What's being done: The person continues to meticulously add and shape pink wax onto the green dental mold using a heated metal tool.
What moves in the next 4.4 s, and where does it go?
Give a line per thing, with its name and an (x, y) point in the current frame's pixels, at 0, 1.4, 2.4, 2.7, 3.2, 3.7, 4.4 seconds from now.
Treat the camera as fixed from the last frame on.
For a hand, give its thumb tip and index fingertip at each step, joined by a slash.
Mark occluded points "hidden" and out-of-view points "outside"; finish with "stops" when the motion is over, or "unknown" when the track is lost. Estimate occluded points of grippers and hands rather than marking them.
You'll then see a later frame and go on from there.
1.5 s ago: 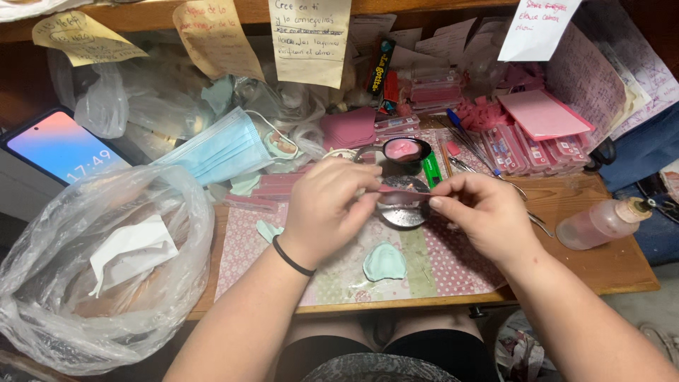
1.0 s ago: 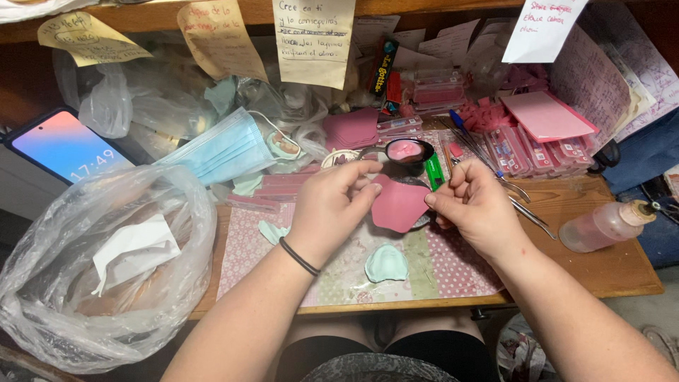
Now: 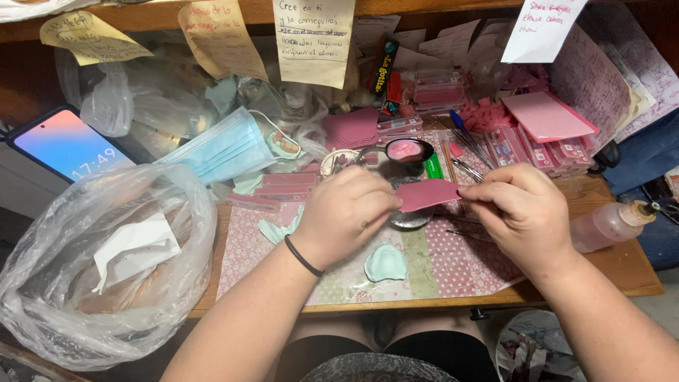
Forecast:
pink wax sheet: (426, 194) (398, 209) (422, 230) (394, 255) (390, 260) stops
left hand: (400, 204)/(398, 203) (371, 185)/(376, 169) (388, 231)/(386, 233) (354, 260)/(355, 269) (358, 269)/(354, 281) (375, 287)/(386, 274) (383, 279)/(367, 213)
right hand: (467, 197)/(466, 191) (422, 198)/(447, 188) (458, 236)/(462, 229) (431, 271)/(429, 263) (430, 280)/(420, 273) (403, 300)/(394, 270) (402, 303)/(395, 271)

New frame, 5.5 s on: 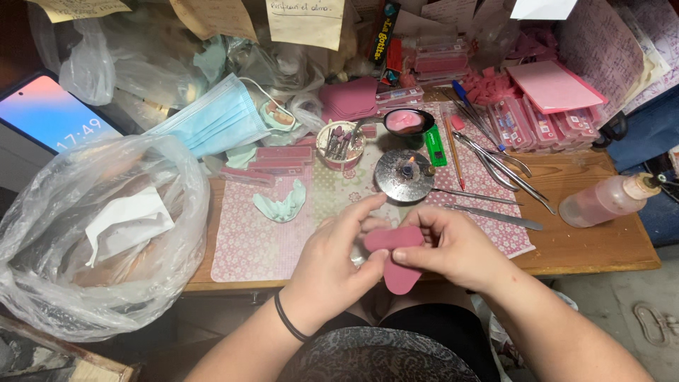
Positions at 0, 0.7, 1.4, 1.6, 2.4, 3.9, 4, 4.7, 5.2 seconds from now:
pink wax sheet: (396, 253) (397, 245) (398, 262) (398, 261) (402, 262) (411, 234) (410, 231) (370, 232) (371, 221)
pale green full-palate dental mold: hidden (384, 257) (396, 273) (398, 270) (405, 272) hidden hidden hidden hidden
left hand: (383, 254)/(384, 201) (388, 265)/(386, 245) (376, 271)/(392, 254) (372, 262)/(392, 251) (396, 283)/(399, 247) (398, 275)/(352, 185) (408, 288)/(369, 209) (371, 241)/(357, 195) (379, 236)/(363, 184)
right hand: (395, 256)/(405, 242) (409, 297)/(408, 224) (400, 283)/(397, 248) (400, 281)/(396, 244) (410, 293)/(413, 247) (424, 252)/(432, 240) (421, 254)/(428, 243) (566, 237)/(596, 246) (579, 206)/(627, 195)

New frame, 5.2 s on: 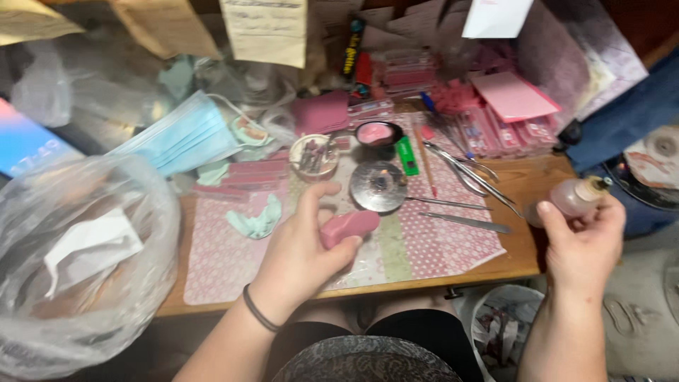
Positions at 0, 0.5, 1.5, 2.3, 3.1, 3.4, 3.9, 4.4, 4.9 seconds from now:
pink wax sheet: (349, 228) (355, 223) (362, 223) (364, 225) (357, 238) (359, 241) (364, 271) (375, 266) (380, 289)
pale green full-palate dental mold: hidden hidden hidden hidden hidden hidden hidden (371, 274) (384, 297)
plastic alcohol torch bottle: (567, 202) (417, 246) (410, 241) (404, 259) (560, 188) stops
left hand: (357, 243)/(339, 192) (359, 238)/(338, 189) (365, 249)/(336, 187) (368, 249)/(338, 189) (360, 251)/(345, 198) (359, 252)/(347, 199) (360, 258)/(361, 188) (374, 298)/(381, 248) (375, 303)/(389, 277)
right hand: (545, 204)/(587, 191) (400, 272)/(432, 222) (394, 259)/(420, 220) (391, 276)/(410, 242) (575, 198)/(638, 180) (436, 237)/(441, 218) (383, 278)/(371, 257) (375, 294)/(377, 252) (388, 313)/(417, 274)

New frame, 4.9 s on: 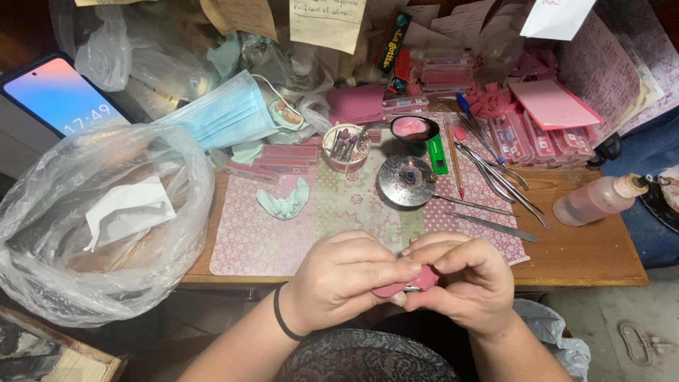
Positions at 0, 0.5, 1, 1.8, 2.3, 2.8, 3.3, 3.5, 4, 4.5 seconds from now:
pink wax sheet: (406, 280) (423, 284) (397, 288) (414, 255) (405, 235) (387, 212) (394, 204) (393, 203) (392, 204) (386, 197)
plastic alcohol torch bottle: (597, 201) (597, 201) (597, 201) (597, 201) (597, 201) (599, 203) (431, 230) (438, 235) (437, 240) (433, 248)
left hand: (402, 293)/(417, 269) (401, 301)/(426, 278) (390, 291)/(404, 272) (361, 278)/(354, 167) (411, 251)/(415, 247) (391, 223)/(393, 200) (393, 221)/(368, 171) (396, 223)/(364, 171) (395, 223)/(361, 172) (384, 218)/(356, 170)
right hand: (410, 306)/(444, 270) (406, 308)/(427, 254) (411, 307)/(409, 274) (425, 285)/(426, 276) (544, 235)/(611, 239) (560, 208)/(617, 201) (409, 251)/(445, 212) (419, 255)/(450, 219) (420, 259)/(447, 226) (418, 269)/(441, 235)

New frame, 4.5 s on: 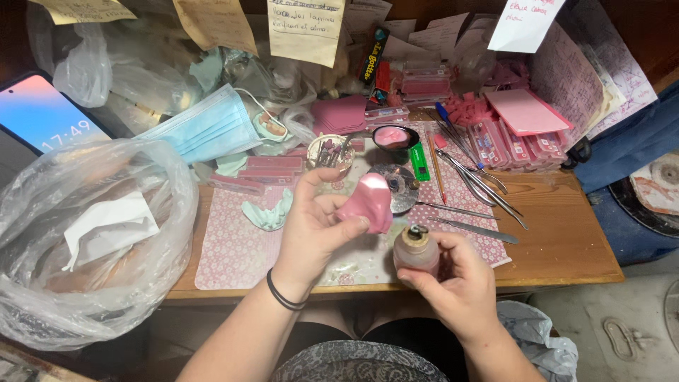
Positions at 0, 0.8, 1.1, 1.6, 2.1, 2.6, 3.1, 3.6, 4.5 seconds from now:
pink wax sheet: (368, 204) (378, 230) (383, 239) (377, 241) (403, 257) (396, 259) (388, 262) (409, 264) (394, 266)
pale green full-palate dental mold: hidden hidden hidden hidden (406, 274) (401, 268) (396, 270) (396, 269) (384, 269)
plastic alcohol torch bottle: (416, 253) (572, 203) (566, 200) stops
left hand: (367, 224)/(338, 178) (375, 236)/(361, 194) (379, 244)/(369, 198) (384, 242)/(376, 205) (394, 270)/(403, 242) (392, 278)/(401, 240) (388, 277)/(400, 239) (395, 284)/(405, 251) (396, 282)/(395, 251)
right hand: (403, 274)/(424, 240) (562, 212)/(621, 197) (438, 249)/(437, 217) (397, 236)/(397, 235) (444, 234)/(411, 236) (400, 277)/(407, 248) (401, 279)/(397, 257) (405, 275)/(406, 256) (402, 272)/(398, 254)

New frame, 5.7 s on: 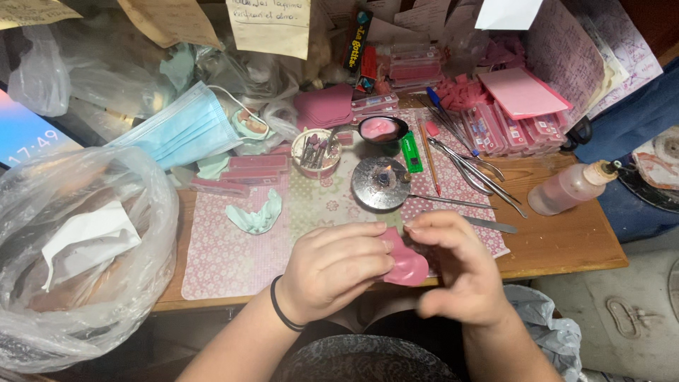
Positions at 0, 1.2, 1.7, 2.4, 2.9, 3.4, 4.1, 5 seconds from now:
pink wax sheet: (402, 261) (376, 226) (357, 226) (356, 219) (357, 217) (347, 208) (345, 213) (350, 221)
plastic alcohol torch bottle: (570, 188) (570, 188) (572, 189) (402, 246) (404, 250) (456, 242) (587, 185) (587, 185)
flat metal wax knife: (483, 223) (483, 223) (483, 223) (483, 223) (483, 223) (483, 223) (483, 223) (521, 204)
left hand: (377, 279)/(389, 266) (372, 240)/(366, 211) (355, 237)/(361, 215) (356, 234)/(338, 192) (357, 232)/(331, 191) (351, 223)/(332, 188) (352, 223)/(341, 201) (357, 228)/(350, 206)
right hand: (427, 311)/(417, 236) (402, 263)/(399, 256) (543, 196)/(580, 187) (390, 272)/(415, 228) (393, 271)/(413, 232) (437, 255)/(466, 215) (505, 223)/(506, 222) (525, 209)/(524, 180)

